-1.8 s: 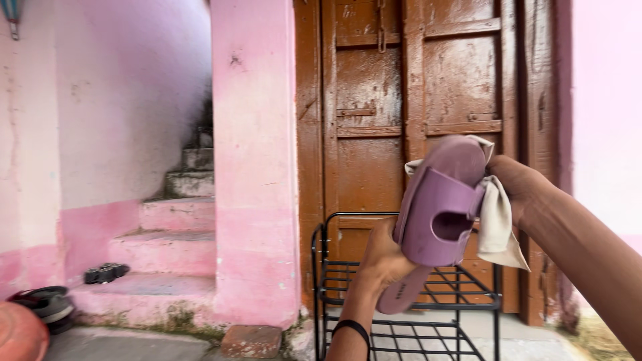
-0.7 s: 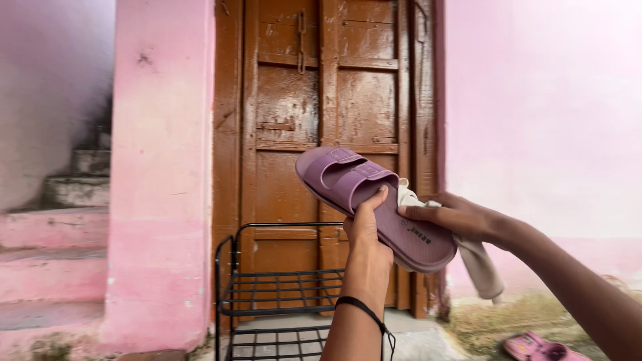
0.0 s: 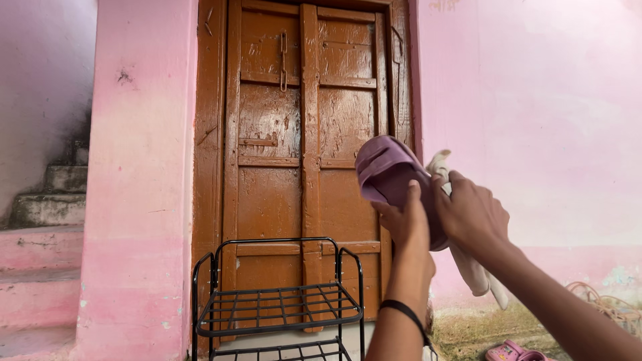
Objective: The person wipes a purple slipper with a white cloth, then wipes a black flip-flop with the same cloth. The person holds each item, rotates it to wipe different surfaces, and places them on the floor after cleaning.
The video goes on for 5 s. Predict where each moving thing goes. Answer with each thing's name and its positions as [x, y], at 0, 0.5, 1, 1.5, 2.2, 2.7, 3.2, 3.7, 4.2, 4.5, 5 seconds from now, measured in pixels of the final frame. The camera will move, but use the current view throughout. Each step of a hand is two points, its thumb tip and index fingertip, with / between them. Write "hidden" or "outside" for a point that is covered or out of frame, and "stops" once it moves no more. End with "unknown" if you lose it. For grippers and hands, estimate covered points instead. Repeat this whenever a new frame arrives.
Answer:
purple buckled slipper: [399, 189] [384, 216] [381, 225] [369, 223] [416, 222] [360, 209] [351, 220] [347, 209] [362, 210] [335, 221] [376, 214]
white cloth: [464, 246] [446, 229] [424, 242] [437, 257] [455, 210] [416, 241] [408, 255] [408, 264] [402, 248] [381, 249] [399, 251]
left hand: [415, 183]/[374, 202] [374, 204]/[362, 229] [359, 215]/[396, 209] [350, 205]/[381, 209] [410, 227]/[418, 234] [353, 212]/[365, 213] [340, 215]/[321, 233] [339, 215]/[378, 224] [348, 210]/[386, 205] [322, 225]/[359, 215] [366, 219]/[401, 225]
right hand: [438, 178]/[448, 196] [443, 197]/[440, 187] [413, 223]/[393, 226] [434, 238]/[415, 242] [452, 188]/[447, 169] [407, 219]/[390, 207] [398, 244]/[381, 229] [396, 262]/[377, 264] [390, 231]/[376, 213] [387, 245]/[365, 235] [385, 223]/[373, 213]

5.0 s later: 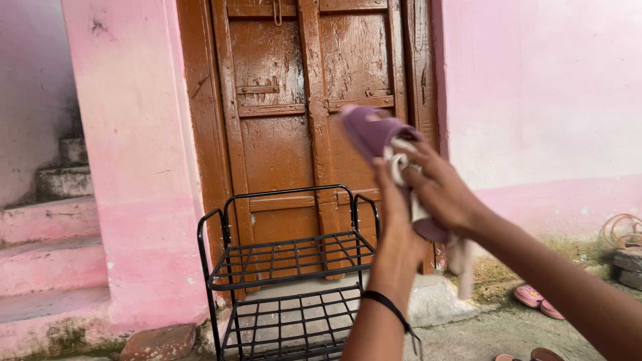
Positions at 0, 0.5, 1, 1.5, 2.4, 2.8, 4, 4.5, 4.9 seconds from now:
purple buckled slipper: [391, 160] [390, 172] [335, 182] [404, 171] [464, 179] [438, 162] [454, 164] [388, 150] [386, 164]
white cloth: [419, 201] [401, 205] [381, 199] [463, 248] [515, 189] [466, 158] [502, 180] [465, 219] [501, 243]
left hand: [379, 167]/[422, 171] [372, 170]/[419, 179] [315, 193]/[359, 167] [372, 164]/[412, 173] [464, 187]/[445, 167] [439, 167]/[412, 162] [442, 170]/[436, 151] [372, 150]/[380, 150] [364, 167]/[378, 166]
right hand: [401, 170]/[387, 160] [393, 171]/[384, 169] [394, 197]/[377, 182] [442, 163]/[430, 181] [519, 116]/[499, 142] [477, 132]/[463, 148] [505, 97]/[483, 125] [430, 161]/[431, 185] [461, 171]/[454, 201]

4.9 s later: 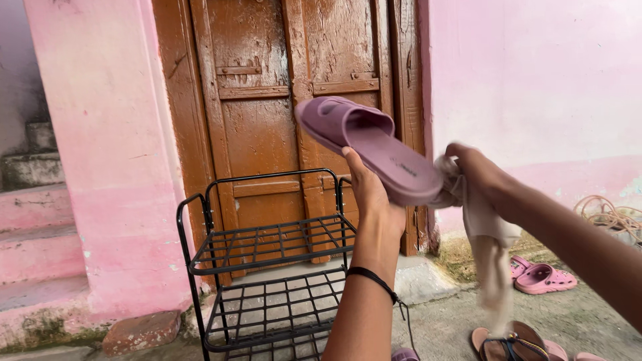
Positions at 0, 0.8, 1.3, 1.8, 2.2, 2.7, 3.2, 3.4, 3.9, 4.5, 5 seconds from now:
purple buckled slipper: [369, 148] [442, 238] [446, 269] [447, 286] [443, 305] [438, 329] [439, 338] [438, 342] [441, 335] stops
white cloth: [481, 226] [507, 309] [506, 335] [504, 349] outside outside outside outside outside outside outside
black flip-flop with multicolored strap: [528, 345] [528, 345] [528, 345] [528, 345] [528, 345] [528, 345] [528, 345] [528, 345] [528, 345] [528, 345] [494, 295]
left hand: [346, 151]/[361, 151] [455, 238]/[442, 238] [453, 267]/[447, 275] [452, 294]/[438, 288] [458, 326]/[449, 316] [448, 358]/[447, 356] outside outside [459, 346]/[443, 328] [522, 322]/[501, 306] [532, 319]/[515, 323]
right hand: [443, 154]/[436, 184] [466, 232]/[465, 252] [465, 270]/[468, 291] [463, 291]/[464, 310] [459, 315]/[473, 338] [450, 359]/outside outside outside [474, 334]/[484, 331] [532, 339]/[548, 326] [531, 354]/[540, 341]

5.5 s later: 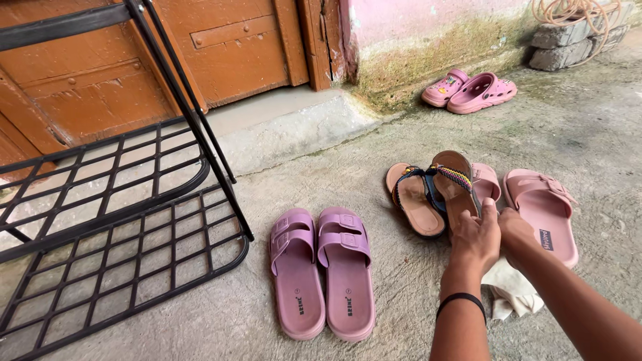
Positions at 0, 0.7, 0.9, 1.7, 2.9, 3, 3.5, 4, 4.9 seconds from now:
white cloth: [510, 287] [492, 270] [479, 246] [486, 163] [517, 48] [519, 43] hidden hidden hidden
black flip-flop with multicolored strap: [456, 191] [460, 171] [447, 113] hidden hidden hidden hidden hidden hidden
left hand: [489, 199]/[465, 212] [458, 186]/[446, 198] [459, 164]/[442, 179] [469, 23]/[437, 13] outside outside unknown
right hand: [484, 217]/[497, 227] [480, 186]/[485, 211] [478, 157]/[479, 183] [511, 11]/[486, 68] outside outside unknown

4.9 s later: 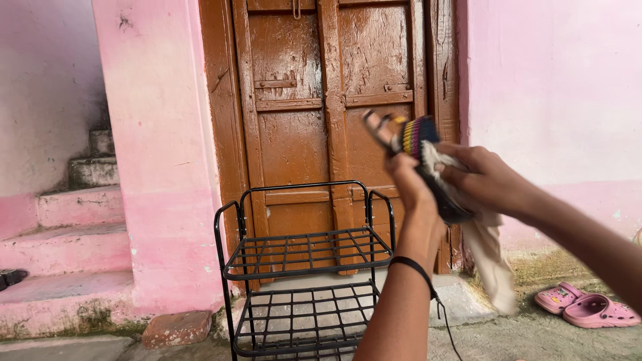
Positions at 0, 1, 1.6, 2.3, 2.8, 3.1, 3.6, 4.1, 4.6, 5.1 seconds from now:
white cloth: [476, 221] [476, 160] [511, 172] [517, 188] [533, 209] [534, 208] [503, 196] [483, 211] [481, 160] [483, 250]
black flip-flop with multicolored strap: [418, 162] [439, 172] [466, 173] [436, 184] [468, 180] [467, 176] [446, 169] [446, 172] [438, 183] [445, 161]
left hand: [415, 153]/[413, 132] [441, 141]/[395, 155] [467, 144]/[450, 136] [440, 167]/[427, 160] [484, 182]/[463, 150] [482, 182]/[463, 150] [458, 162]/[434, 140] [458, 156]/[432, 140] [444, 155]/[402, 186] [473, 139]/[424, 154]
right hand: [443, 169]/[436, 156] [474, 131]/[481, 113] [527, 95]/[518, 106] [497, 126]/[487, 121] [503, 113]/[510, 127] [526, 101]/[496, 131] [481, 125]/[477, 129] [466, 133]/[457, 117] [491, 123]/[483, 123] [472, 130]/[469, 162]

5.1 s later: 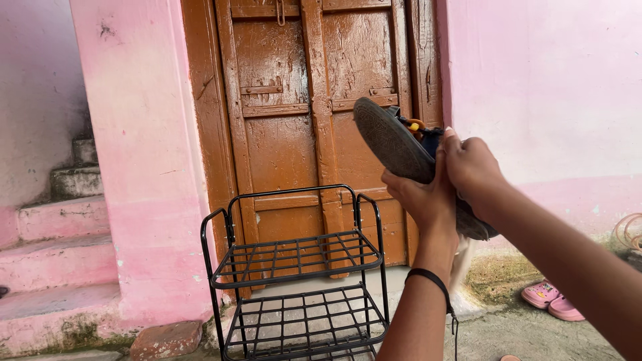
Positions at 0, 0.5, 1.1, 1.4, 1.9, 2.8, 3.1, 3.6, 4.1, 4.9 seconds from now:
white cloth: [461, 251] [493, 253] [501, 255] [487, 248] [457, 187] [457, 218] [484, 245] [476, 226] [479, 249] [462, 240]
black flip-flop with multicolored strap: [421, 165] [451, 167] [442, 173] [442, 175] [407, 176] [407, 157] [436, 159] [413, 162] [421, 162] [407, 165]
left hand: [446, 143]/[402, 158] [474, 151]/[426, 153] [453, 148]/[412, 160] [451, 148]/[413, 160] [415, 148]/[374, 174] [440, 146]/[383, 163] [456, 140]/[417, 145] [436, 139]/[390, 163] [410, 129]/[404, 152] [384, 135]/[416, 153]
right hand: [447, 134]/[447, 165] [490, 129]/[467, 157] [467, 135]/[465, 153] [480, 130]/[468, 153] [468, 135]/[447, 147] [448, 132]/[457, 134] [471, 128]/[461, 146] [450, 135]/[454, 147] [447, 137]/[439, 144] [400, 154]/[399, 184]

